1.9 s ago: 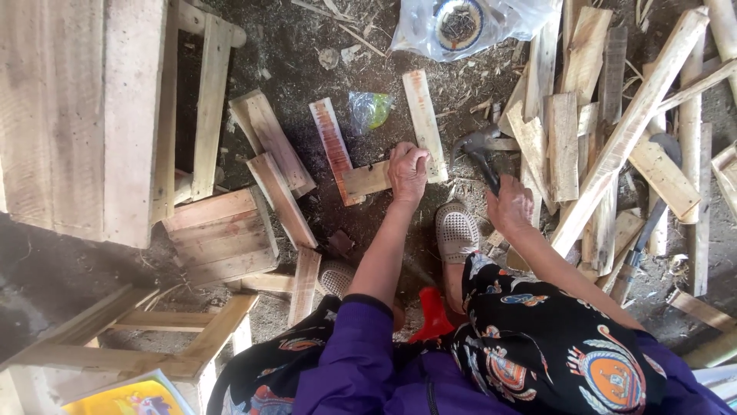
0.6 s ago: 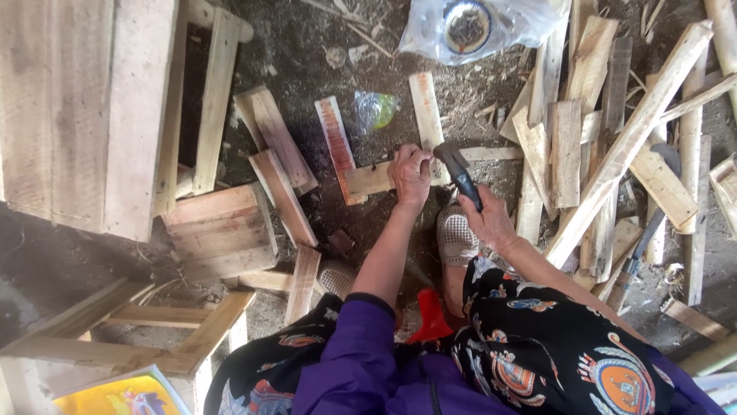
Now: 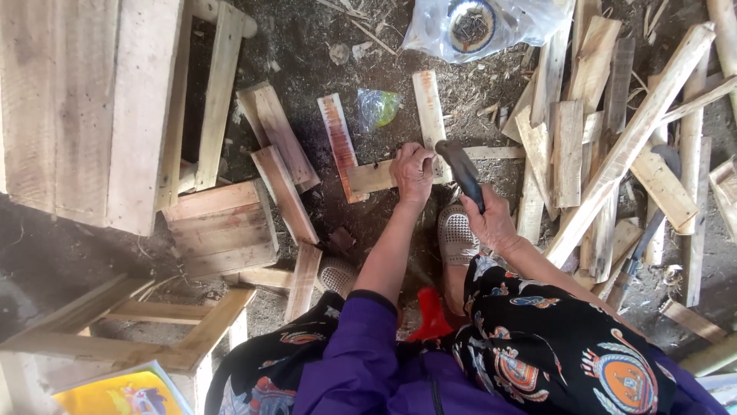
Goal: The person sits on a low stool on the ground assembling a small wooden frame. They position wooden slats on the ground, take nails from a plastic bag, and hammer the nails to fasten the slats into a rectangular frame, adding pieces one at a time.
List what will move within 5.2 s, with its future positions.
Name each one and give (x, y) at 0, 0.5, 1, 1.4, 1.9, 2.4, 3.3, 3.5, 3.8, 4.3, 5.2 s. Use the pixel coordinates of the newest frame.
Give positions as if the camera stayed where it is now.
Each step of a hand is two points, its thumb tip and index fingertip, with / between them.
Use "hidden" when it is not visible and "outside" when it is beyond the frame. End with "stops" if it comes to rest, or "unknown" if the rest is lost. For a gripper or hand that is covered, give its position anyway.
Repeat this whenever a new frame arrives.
claw hammer: (466, 180) (467, 179) (474, 176) (474, 176) (467, 179) (467, 174) (469, 177) (463, 179) (479, 174) (471, 175) (484, 172)
right hand: (459, 194)/(466, 201) (461, 195)/(467, 202) (459, 193)/(466, 200) (460, 191)/(465, 203) (467, 189)/(469, 205) (461, 188)/(465, 206) (457, 192)/(462, 206) (456, 193)/(462, 203) (459, 190)/(464, 203) (463, 185)/(467, 203) (475, 182)/(474, 199)

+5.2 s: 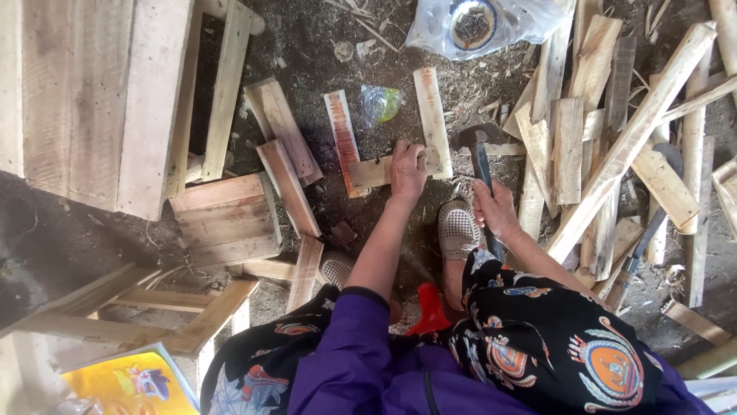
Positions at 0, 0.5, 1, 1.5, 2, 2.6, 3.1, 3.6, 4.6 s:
claw hammer: (484, 173) (466, 175) (463, 183) (463, 180) (465, 178) (480, 174) (469, 182) (452, 186) (465, 180)
right hand: (475, 183)/(474, 200) (467, 184)/(467, 201) (457, 195)/(463, 202) (456, 192)/(461, 201) (453, 191)/(460, 207) (462, 187)/(466, 203) (456, 193)/(464, 199) (448, 197)/(461, 198) (461, 195)/(471, 193)

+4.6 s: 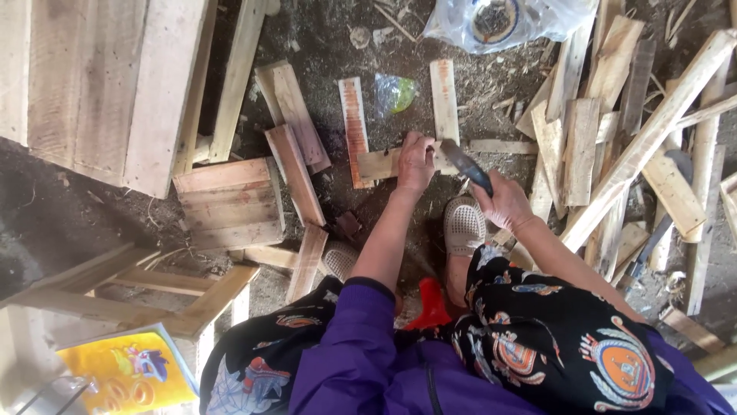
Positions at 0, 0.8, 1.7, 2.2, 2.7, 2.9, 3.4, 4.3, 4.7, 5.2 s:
claw hammer: (474, 173) (472, 172) (500, 173) (500, 175) (513, 176) (513, 175) (523, 176) stops
short wooden slat with dark knot: (396, 163) (394, 164) (406, 159) (410, 161) (409, 157) (408, 154) (410, 157) (416, 148) (425, 142) (430, 134)
left hand: (433, 155)/(434, 144) (431, 152)/(432, 141) (372, 151)/(361, 140) (386, 182)/(352, 153) (386, 180)/(354, 154) (386, 178)/(353, 153) (387, 179)/(353, 160) (386, 176)/(356, 153) (384, 152)/(363, 129) (382, 145)/(367, 119)
right hand: (469, 188)/(480, 187) (468, 186)/(480, 186) (480, 178)/(486, 191) (487, 180)/(492, 197) (498, 181)/(504, 194) (499, 188)/(514, 195) (450, 166)/(465, 150) (484, 101)/(491, 104) (527, 11)/(518, 11) outside

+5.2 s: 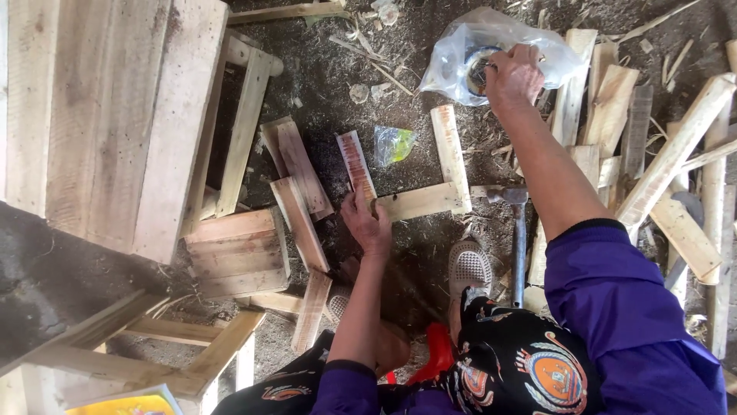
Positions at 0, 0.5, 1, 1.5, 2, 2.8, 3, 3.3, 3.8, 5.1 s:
claw hammer: (519, 233) (519, 233) (519, 233) (519, 233) (502, 225) (463, 255) (425, 252) (427, 234) (392, 241) (390, 243)
short wooden slat with dark knot: (418, 203) (415, 204) (377, 243) (377, 243) (377, 243) (375, 249) (364, 249) (355, 251) (374, 250) (370, 252)
small metal nail: hidden (495, 61) (428, 191) (365, 220) (367, 217) hidden hidden hidden hidden hidden
left hand: (376, 205)/(361, 182) (382, 198)/(369, 179) (430, 199)/(421, 185) (373, 219)/(370, 215) (369, 219)/(368, 215) (367, 220)/(367, 220) stops
right hand: (491, 65)/(492, 61) (494, 68)/(498, 83) (434, 183)/(435, 190) (435, 215)/(439, 210) (488, 230)/(506, 214) (458, 226)/(455, 237) (423, 248)/(430, 254) (418, 239)/(427, 232) (400, 247)/(397, 226) (397, 247)/(395, 223)

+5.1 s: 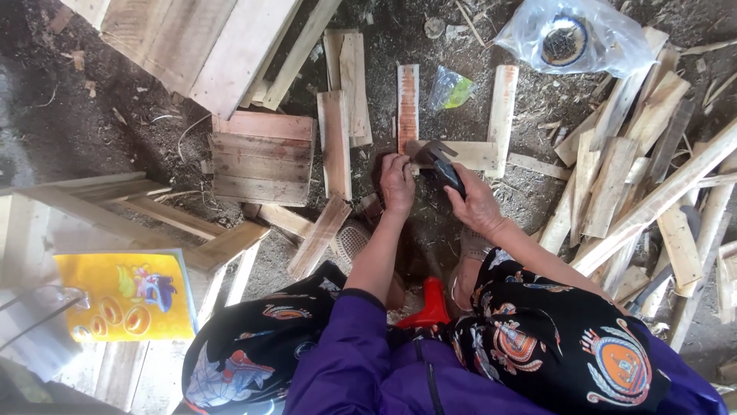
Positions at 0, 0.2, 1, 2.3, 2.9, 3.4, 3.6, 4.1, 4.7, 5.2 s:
claw hammer: (449, 175) (452, 175) (444, 176) (441, 170) (443, 171) (434, 174) (429, 175) stops
right hand: (444, 188)/(450, 163) (442, 186)/(451, 161) (439, 191)/(447, 167) (436, 184)/(445, 161) (437, 185)/(444, 159) (433, 184)/(437, 158) stops

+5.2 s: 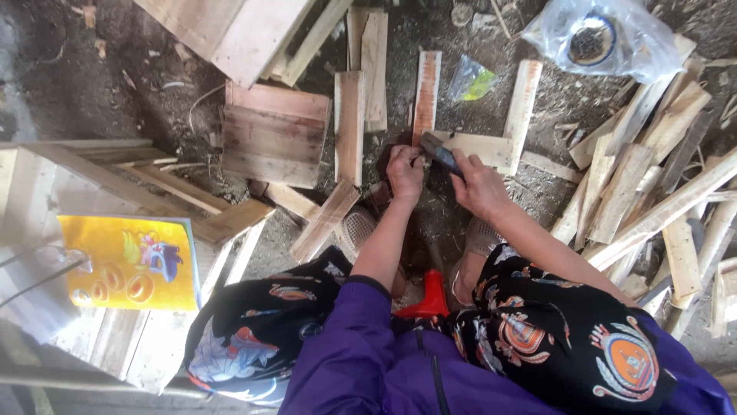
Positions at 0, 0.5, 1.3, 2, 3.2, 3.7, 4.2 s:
claw hammer: (447, 159) (452, 155) (453, 155) (557, 190) (585, 242) stops
short wooden slat with dark knot: (471, 148) (475, 141) (476, 144) (474, 154) (506, 186) stops
left hand: (424, 158)/(419, 151) (424, 157)/(418, 152) (422, 159)/(417, 153) (441, 172)/(431, 134) (435, 184)/(448, 139) (385, 220)/(401, 175) (374, 241)/(392, 199)
right hand: (451, 175)/(453, 148) (451, 175)/(455, 149) (452, 175)/(456, 150) (534, 195)/(551, 183) (648, 257)/(669, 255) (597, 291)/(628, 288) (554, 280)/(561, 289)

